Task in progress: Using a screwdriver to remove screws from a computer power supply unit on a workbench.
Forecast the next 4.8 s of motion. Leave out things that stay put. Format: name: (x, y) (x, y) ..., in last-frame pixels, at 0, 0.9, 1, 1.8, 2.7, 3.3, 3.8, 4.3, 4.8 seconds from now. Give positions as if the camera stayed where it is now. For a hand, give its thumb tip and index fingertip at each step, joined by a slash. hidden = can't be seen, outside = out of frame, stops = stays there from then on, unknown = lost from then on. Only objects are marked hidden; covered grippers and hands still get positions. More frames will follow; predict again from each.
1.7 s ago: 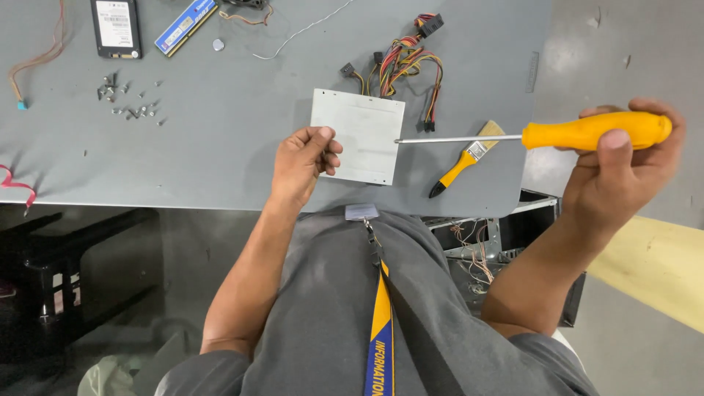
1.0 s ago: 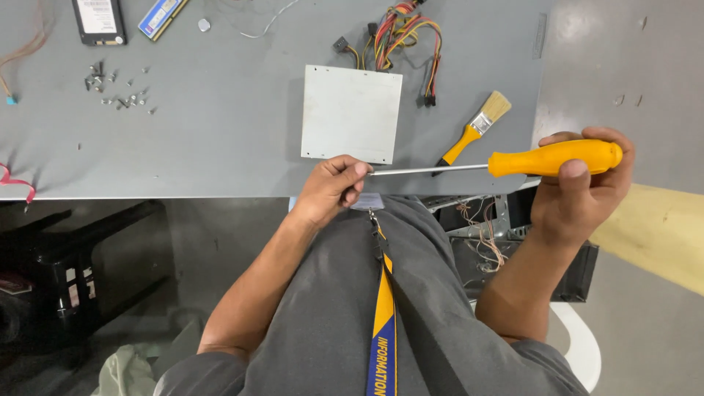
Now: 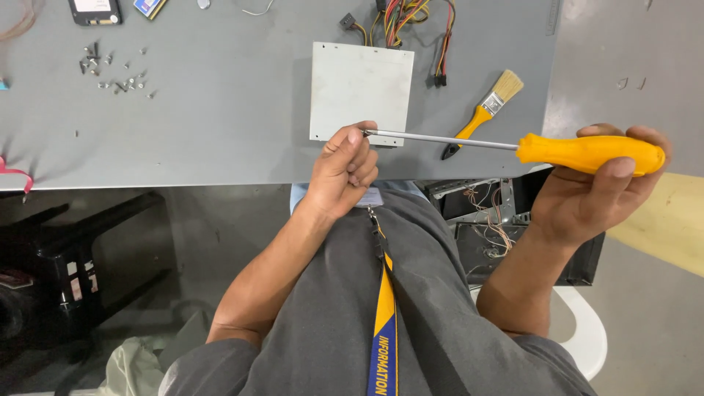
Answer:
yellow-handled screwdriver: (531, 148) (546, 148) (552, 150) (631, 130) (542, 214) (447, 373) outside outside outside
left hand: (355, 132)/(375, 128) (368, 128)/(391, 126) (372, 131)/(392, 126) (381, 140)/(380, 135) (377, 140)/(382, 133) (391, 281)/(394, 282) (484, 372)/(480, 369) (537, 347)/(538, 347) (515, 299)/(513, 301)
right hand: (627, 161)/(633, 135) (658, 165)/(654, 136) (668, 166)/(666, 138) outside (569, 218)/(598, 216) (458, 381)/(474, 383) outside outside outside

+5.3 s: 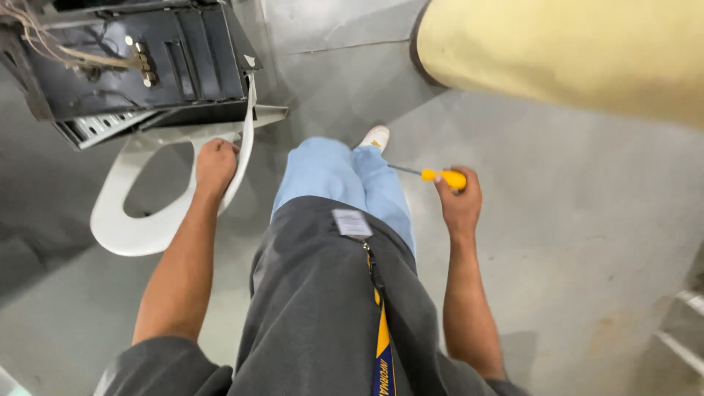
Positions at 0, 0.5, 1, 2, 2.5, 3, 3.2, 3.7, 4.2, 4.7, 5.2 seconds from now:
yellow-handled screwdriver: (429, 175) (339, 171) (310, 66) outside outside outside outside outside outside (319, 59) (290, 128)
left hand: (225, 145)/(238, 150) (214, 241)/(229, 238) (170, 246)/(191, 237) outside (197, 59)/(205, 66) outside outside outside (417, 103)/(417, 101) (321, 172)/(323, 167) (254, 182)/(253, 178)
right hand: (438, 171)/(455, 164) (348, 158)/(361, 158) (312, 87)/(323, 82) outside outside outside outside outside outside (338, 60)/(325, 48) (303, 123)/(292, 118)

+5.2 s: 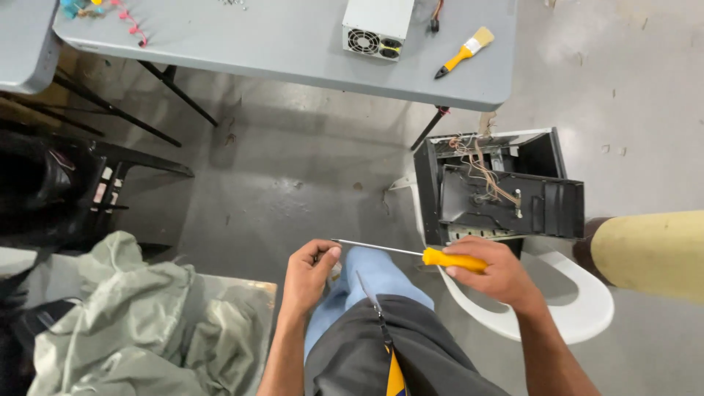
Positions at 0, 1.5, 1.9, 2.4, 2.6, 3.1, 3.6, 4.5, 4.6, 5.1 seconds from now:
yellow-handled screwdriver: (431, 256) outside outside outside outside outside outside outside stops
left hand: (336, 249)/(339, 246) outside/(339, 3) outside outside outside outside stops
right hand: (451, 269)/(446, 253) outside outside outside outside outside outside stops

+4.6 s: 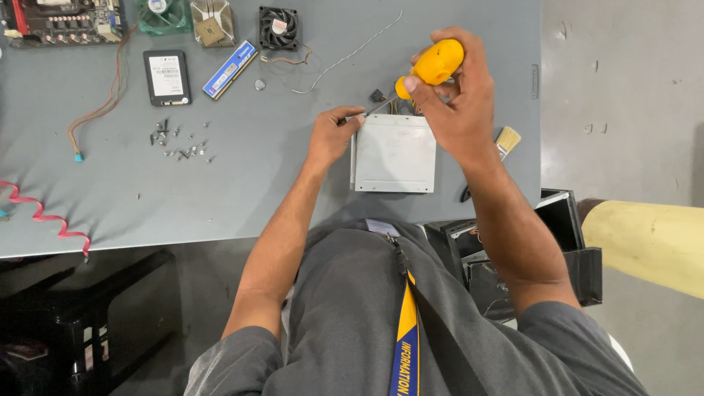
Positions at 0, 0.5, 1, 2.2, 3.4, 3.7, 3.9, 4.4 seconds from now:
yellow-handled screwdriver: (408, 86) (404, 87) (401, 87) (382, 96) (388, 92) (387, 95) (389, 95) (392, 100)
right hand: (407, 78)/(433, 41) (400, 84)/(427, 43) (395, 84)/(421, 45) (377, 109)/(363, 106) (378, 104)/(374, 105) (379, 106)/(376, 108) (380, 106)/(375, 108) (383, 111)/(381, 114)

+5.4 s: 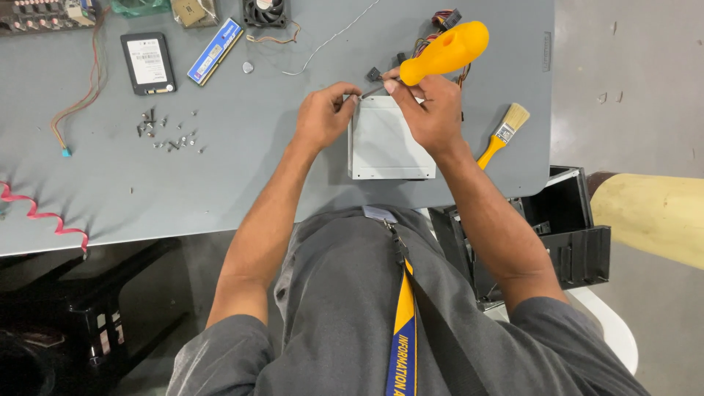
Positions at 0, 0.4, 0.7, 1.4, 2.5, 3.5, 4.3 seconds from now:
yellow-handled screwdriver: (414, 70) (407, 69) (390, 82) (377, 77) (448, 112) (430, 75) (416, 74)
left hand: (351, 101)/(359, 100) (355, 99)/(359, 100) (354, 97)/(360, 99) (358, 103)/(365, 95) (357, 93)/(356, 105) (357, 86)/(354, 93) (359, 84)/(351, 83)
right hand: (389, 82)/(388, 81) (384, 83)/(382, 75) (369, 93)/(384, 96) (371, 92)/(357, 82) (426, 118)/(418, 114) (414, 98)/(403, 95) (405, 100)/(398, 90)

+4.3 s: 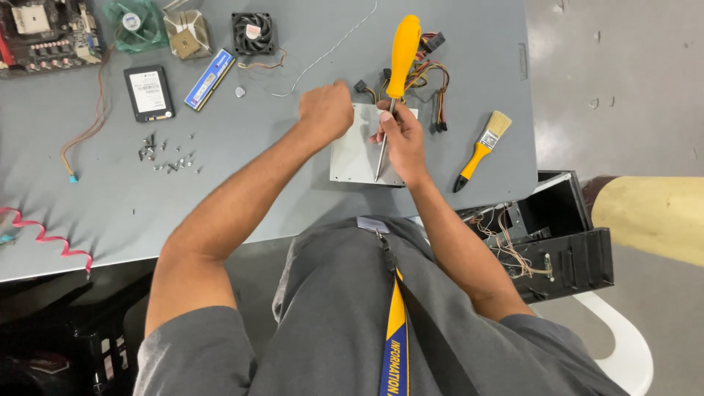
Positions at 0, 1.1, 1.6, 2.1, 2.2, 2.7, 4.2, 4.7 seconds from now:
yellow-handled screwdriver: (395, 90) (398, 86) (401, 88) (499, 86) (525, 95) (551, 133) (527, 132) (404, 136)
small metal screw: hidden hidden hidden hidden hidden (360, 137) (365, 155) (337, 180)
left hand: (344, 103)/(337, 102) (341, 102)/(338, 106) (342, 130)/(351, 136) (356, 148)/(360, 149) (347, 141)/(351, 142) (349, 143)/(356, 135) (296, 145)/(310, 133) (335, 186)/(335, 164)
right hand: (386, 114)/(379, 106) (393, 107)/(383, 99) (397, 107)/(385, 100) (469, 115)/(458, 99) (482, 118)/(477, 103) (481, 138)/(494, 124) (461, 139)/(470, 132) (368, 156)/(373, 150)

